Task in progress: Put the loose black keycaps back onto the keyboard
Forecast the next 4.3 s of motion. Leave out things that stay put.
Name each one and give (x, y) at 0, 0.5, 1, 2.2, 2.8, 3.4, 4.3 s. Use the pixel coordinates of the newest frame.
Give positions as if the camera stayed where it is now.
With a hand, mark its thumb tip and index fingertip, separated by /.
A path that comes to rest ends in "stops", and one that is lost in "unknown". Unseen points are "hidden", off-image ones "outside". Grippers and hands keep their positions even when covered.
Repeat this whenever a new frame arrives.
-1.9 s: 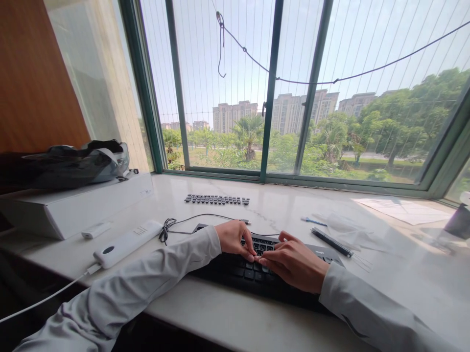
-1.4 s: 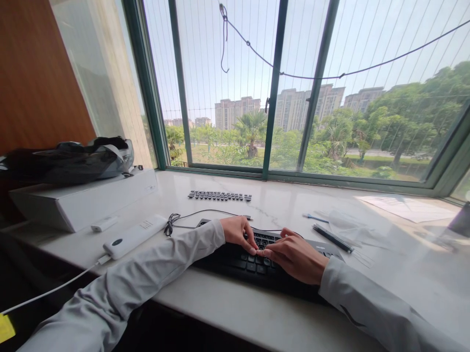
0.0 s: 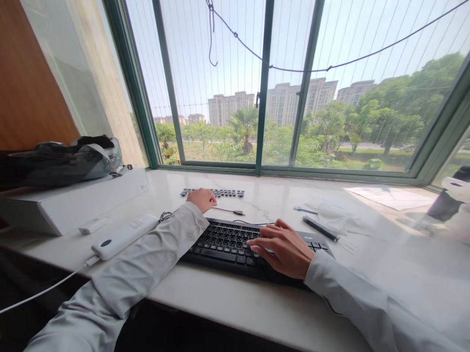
black keycap: hidden hidden hidden (253, 236) (253, 234) (254, 235) (241, 239)
left hand: (216, 204)/(214, 203) (218, 198)/(216, 196) (220, 197)/(219, 196) (250, 238)/(250, 239) (251, 237)/(257, 232) (252, 239)/(257, 232) (239, 244)/(243, 239)
right hand: (254, 249)/(248, 248) (258, 251)/(252, 248) (259, 249)/(252, 247) (256, 239)/(251, 235) (258, 236)/(253, 234) (257, 237)/(254, 235) (257, 241)/(255, 245)

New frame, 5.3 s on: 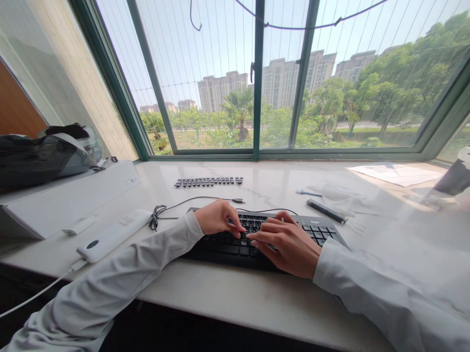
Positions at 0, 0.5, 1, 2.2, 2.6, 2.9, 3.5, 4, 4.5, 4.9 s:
black keycap: hidden hidden hidden hidden hidden (214, 180) (235, 232) (234, 233) (235, 234) (235, 236)
left hand: (244, 239)/(246, 233) (242, 238)/(246, 232) (242, 238)/(246, 232) (211, 186)/(214, 181) (216, 182)/(215, 184) (216, 181)/(215, 180) (233, 237)/(238, 229) (234, 237)/(236, 230) (235, 237)/(237, 234) (234, 238)/(239, 234)
right hand: (254, 243)/(250, 243) (255, 244)/(246, 240) (253, 244)/(247, 240) (261, 237)/(256, 236) (262, 237)/(256, 236) (263, 236)/(257, 236) (257, 241)/(249, 240) (247, 238)/(242, 235) (245, 243)/(237, 236) (245, 242)/(239, 241)

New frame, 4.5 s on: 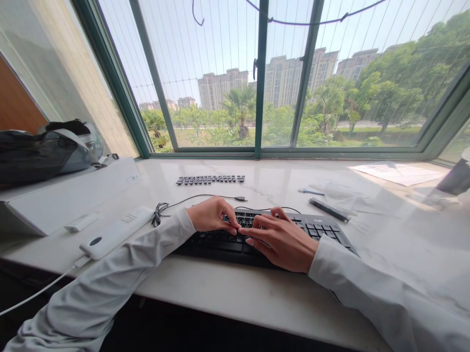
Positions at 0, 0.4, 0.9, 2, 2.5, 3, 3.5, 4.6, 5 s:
black keycap: hidden hidden hidden hidden hidden hidden (218, 172) (242, 208) (234, 230)
left hand: (239, 235)/(241, 231) (238, 236)/(243, 231) (239, 230)/(241, 225) (210, 184)/(210, 179) (211, 182)/(210, 181) (211, 183)/(209, 183) (219, 173)/(217, 174) (242, 213)/(245, 203) (231, 235)/(235, 228)
right hand: (250, 241)/(241, 234) (250, 240)/(244, 238) (251, 238)/(244, 235) (258, 230)/(253, 227) (260, 225)/(256, 226) (265, 214)/(264, 219) (276, 204)/(274, 211) (245, 212)/(241, 208) (247, 220)/(245, 225)

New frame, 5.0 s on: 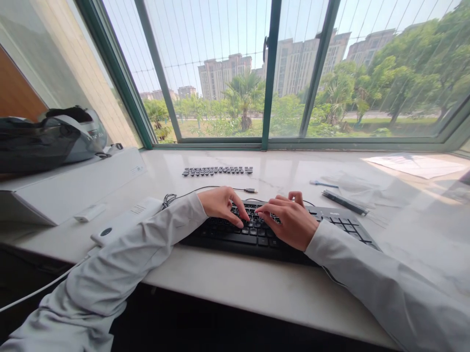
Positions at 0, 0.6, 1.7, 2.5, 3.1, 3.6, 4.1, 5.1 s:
left hand: (243, 228)/(247, 221) (243, 227)/(245, 219) (243, 227)/(250, 215) (244, 228)/(246, 220) (224, 182)/(223, 177) (209, 176)/(208, 175) (213, 174)/(212, 176) (245, 195)/(253, 193)
right hand: (260, 213)/(258, 218) (256, 223)/(253, 226) (253, 227)/(246, 230) (253, 231)/(251, 236) (248, 229)/(242, 224) (251, 226)/(246, 223) (254, 224)/(253, 226) (260, 201)/(258, 195)

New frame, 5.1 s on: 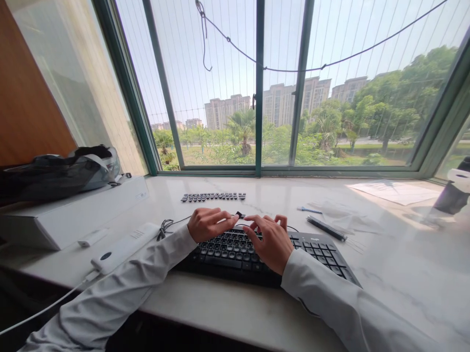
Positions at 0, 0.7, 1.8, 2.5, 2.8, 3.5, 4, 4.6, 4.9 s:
black keycap: (239, 215) (239, 230) (226, 245) stops
left hand: (232, 221)/(238, 219) (238, 234)/(242, 226) (224, 248)/(224, 244) (225, 249)/(227, 246) (225, 246)/(225, 242) (226, 248)/(220, 231) stops
right hand: (244, 226)/(243, 221) (241, 228)/(238, 236) (237, 246)/(233, 249) (232, 255)/(226, 253) (231, 255)/(229, 254) (229, 258)/(227, 251) stops

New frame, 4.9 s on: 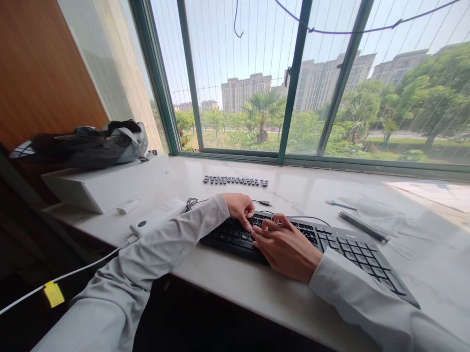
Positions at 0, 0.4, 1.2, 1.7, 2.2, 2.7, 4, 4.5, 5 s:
black keycap: hidden hidden hidden (234, 182) (243, 220) (247, 222) (246, 228) stops
left hand: (251, 235)/(246, 218) (241, 195)/(231, 191) (226, 184)/(224, 186) (236, 184)/(236, 184) (240, 221)/(242, 221) (245, 226)/(253, 221) (246, 230)/(250, 225) stops
right hand: (257, 243)/(253, 239) (256, 239)/(249, 226) (258, 241)/(251, 230) (255, 249)/(250, 235) (250, 267)/(255, 218) (257, 264)/(257, 216) (258, 263)/(258, 220) (251, 253)/(246, 226) (250, 253)/(246, 226)

